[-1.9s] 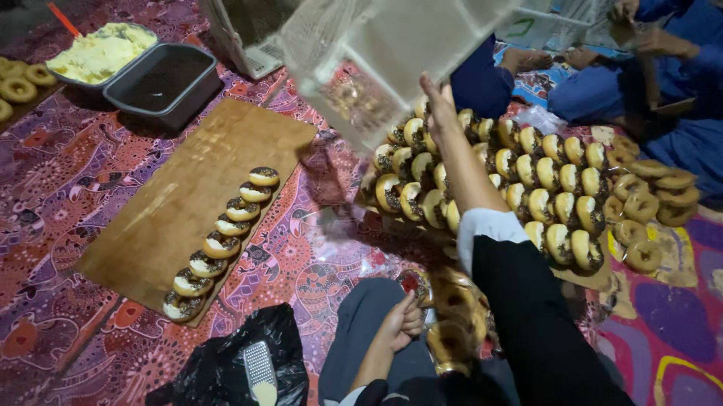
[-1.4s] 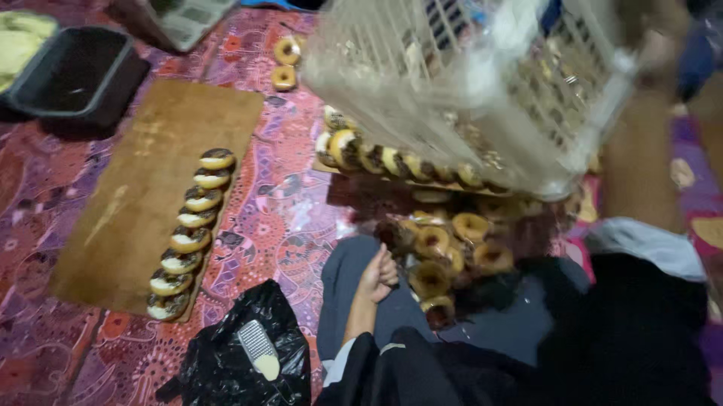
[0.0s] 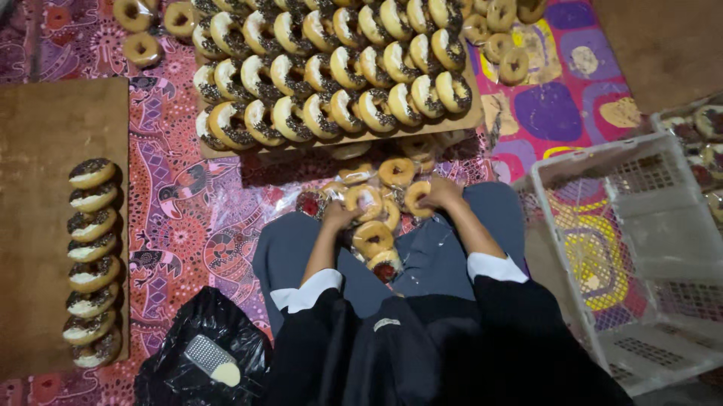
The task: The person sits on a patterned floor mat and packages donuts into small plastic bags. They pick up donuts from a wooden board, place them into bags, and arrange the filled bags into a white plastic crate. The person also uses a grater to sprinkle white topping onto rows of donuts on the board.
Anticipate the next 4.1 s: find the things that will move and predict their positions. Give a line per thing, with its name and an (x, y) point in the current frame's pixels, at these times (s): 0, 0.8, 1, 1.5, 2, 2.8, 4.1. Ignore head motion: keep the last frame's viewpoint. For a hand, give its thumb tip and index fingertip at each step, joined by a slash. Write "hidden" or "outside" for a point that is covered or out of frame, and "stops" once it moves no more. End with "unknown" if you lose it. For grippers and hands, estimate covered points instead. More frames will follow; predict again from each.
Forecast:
bunch of bagged donuts: (420, 198) (484, 238) (523, 236) (625, 221) (588, 216) (547, 210) (547, 210)
bunch of bagged donuts: hidden hidden hidden hidden (346, 208) (409, 200) (579, 200)
left hand: (363, 210)/(347, 205) (387, 178)/(365, 183) (407, 195)/(385, 185) (483, 254)/(478, 222) (331, 185)/(328, 183) (379, 214)/(377, 204) (385, 256)/(378, 239)
right hand: (416, 204)/(424, 184) (481, 249)/(476, 210) (517, 250)/(505, 213) (607, 238)/(629, 198) (509, 186)/(516, 181) (419, 199)/(410, 191) (563, 194)/(588, 181)

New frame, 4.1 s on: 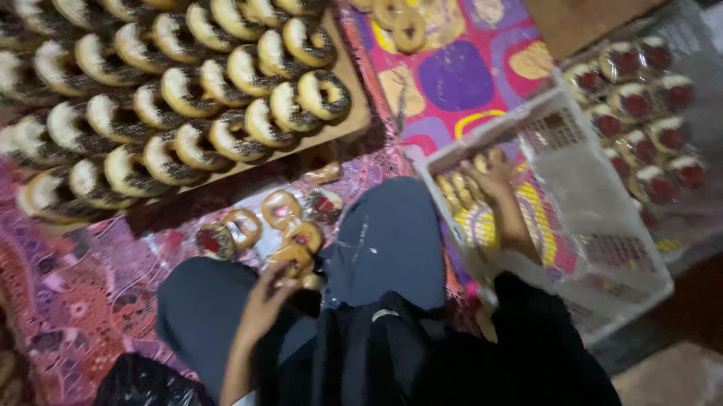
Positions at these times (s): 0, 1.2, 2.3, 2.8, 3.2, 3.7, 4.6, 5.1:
bunch of bagged donuts: (288, 265) (345, 234) (512, 155) stops
pair of bagged donuts: hidden hidden hidden (366, 171) (370, 264) (504, 241) hidden hidden
bunch of bagged donuts: (281, 210) (281, 210) (281, 210) (281, 210) (281, 210) (281, 210) (296, 177) (367, 261)
left hand: (289, 284)/(282, 264) (320, 209)/(334, 197) (321, 208)/(299, 191) (283, 190)/(285, 179) (362, 247)/(372, 251) (333, 309)/(338, 312) (278, 262)/(266, 252) (313, 262)/(306, 245)
right hand: (469, 170)/(492, 149) (365, 237)/(360, 196) (335, 129)/(339, 110) (362, 171)/(366, 146) (384, 282)/(352, 234) (493, 247)/(510, 216) (295, 191)/(310, 174) (377, 268)/(374, 232)

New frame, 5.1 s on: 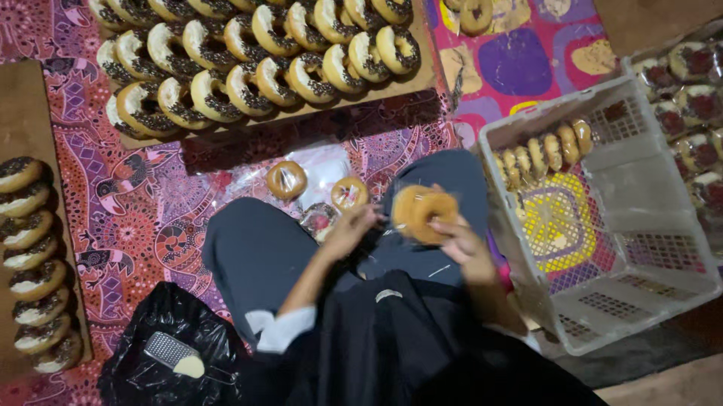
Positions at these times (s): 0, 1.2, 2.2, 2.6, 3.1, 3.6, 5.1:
bunch of bagged donuts: (425, 214) (552, 195) (538, 199) stops
bagged plain donut: (286, 179) (286, 179) (271, 171) (344, 196) (518, 220) (559, 190) (560, 190)
bagged donut with red jam: (346, 244) (346, 244) (349, 219) (375, 198) (532, 219) (578, 185) (578, 185)
bagged donut with red jam: (320, 220) (320, 220) (320, 220) (320, 220) (320, 220) (313, 223) (609, 203)
left hand: (369, 212)/(361, 198) (326, 243)/(323, 223) (280, 183)/(260, 173) (333, 193)/(348, 181) (431, 242)/(417, 200) (323, 232)/(296, 211) (385, 239)/(386, 235)
right hand: (434, 222)/(432, 191) (533, 198)/(566, 180) (350, 221)/(351, 209) (369, 229)/(371, 213) (539, 214)/(546, 184) (512, 156)/(540, 135) (599, 218)/(617, 202)

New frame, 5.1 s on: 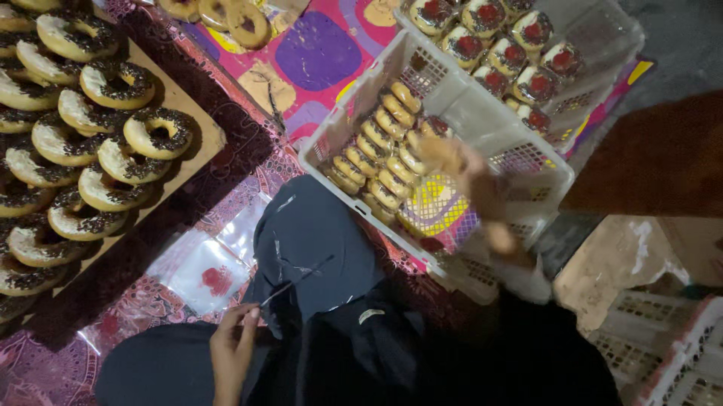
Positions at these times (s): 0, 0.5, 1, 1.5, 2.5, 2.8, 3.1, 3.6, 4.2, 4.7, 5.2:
stack of small clear plastic bags: (201, 272) (201, 272) (201, 272) (201, 272) (201, 272) (182, 272) (178, 272) (181, 265) (158, 267) (170, 259) (174, 279)
bagged donut with red jam: (435, 152) (445, 119) (433, 107) (435, 124) (355, 165) stops
left hand: (257, 310)/(259, 303) (218, 330)/(220, 320) (228, 326)/(228, 317) (226, 331)/(226, 321) (147, 320)/(138, 316) (178, 289)/(155, 295) (177, 287)/(138, 289) (171, 291)/(135, 283) (157, 277)/(167, 266) (136, 272)/(148, 258) (57, 321)/(49, 318)
right hand: (434, 171)/(440, 147) (442, 122)/(445, 105) (450, 118)/(456, 107) (428, 130)/(440, 115) (269, 235)/(264, 220) (176, 276)/(176, 241) (217, 302)/(181, 254) (209, 224)/(214, 215) (165, 308)/(151, 298) (166, 282)/(151, 258) (159, 206)/(165, 217)

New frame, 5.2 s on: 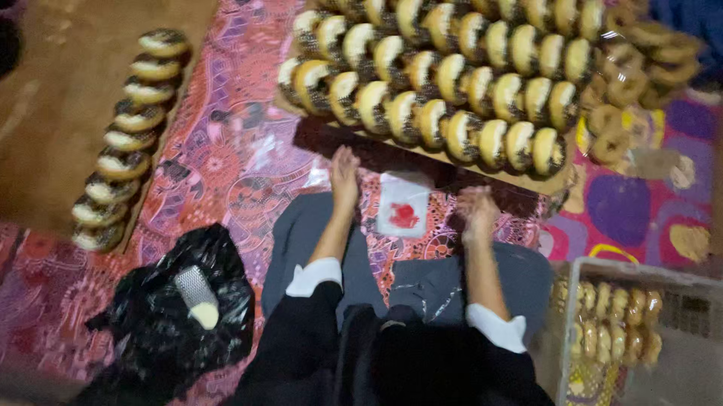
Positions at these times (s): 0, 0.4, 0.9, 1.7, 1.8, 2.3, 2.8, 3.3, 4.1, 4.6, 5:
small metal grater: (194, 290) (194, 290) (194, 290) (189, 248) (183, 253) (246, 213) (391, 207) (467, 170) (512, 169) (498, 142) (476, 165)
piece of pale cheese: (204, 315) (204, 315) (204, 315) (220, 264) (222, 269) (279, 214) (411, 231) (548, 183) (526, 150) (507, 149) (498, 151)
left hand: (358, 159)/(346, 147) (294, 105)/(300, 108) (161, 307)/(151, 305) (178, 288)/(164, 288) (195, 277)/(196, 264) (246, 239)/(271, 235) (409, 242)/(413, 245) (466, 203)/(468, 207) (510, 201)/(509, 206) (496, 174)/(499, 177) (475, 201)/(477, 204)
right hand: (483, 185)/(469, 190) (500, 160)/(483, 165) (230, 272)/(233, 268) (194, 259)/(201, 261) (196, 265)/(197, 266) (287, 213)/(280, 199) (419, 237)/(420, 228) (565, 177)/(554, 183) (541, 135)/(542, 136) (521, 141)/(520, 141) (509, 138)/(509, 140)

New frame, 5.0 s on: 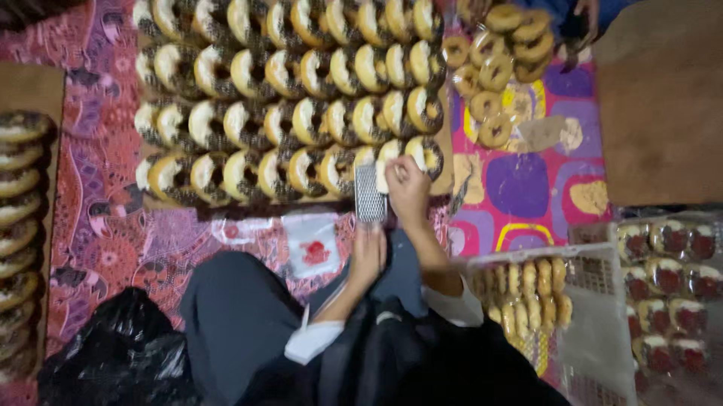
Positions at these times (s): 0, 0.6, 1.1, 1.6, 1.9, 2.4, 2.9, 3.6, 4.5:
small metal grater: (371, 192) (330, 178) (307, 182) (282, 182) (256, 174) (229, 174) (203, 186) (168, 226) (177, 135)
piece of pale cheese: (384, 176) (333, 180) (302, 175) (275, 165) (257, 168) hidden hidden hidden hidden
left hand: (377, 230)/(381, 231) (338, 214)/(340, 220) (315, 216)/(317, 217) (292, 212)/(292, 219) (267, 207)/(270, 210) (246, 202)/(248, 206) (221, 214)/(225, 215) (181, 255)/(184, 248) (190, 168)/(192, 176)
right hand: (387, 165)/(389, 166) (336, 166)/(339, 165) (297, 158)/(304, 158) (269, 152)/(277, 151) (252, 155)/(262, 157) (217, 152)/(230, 153) (185, 154)/(195, 151) (174, 132)/(185, 135) (186, 80)/(207, 89)

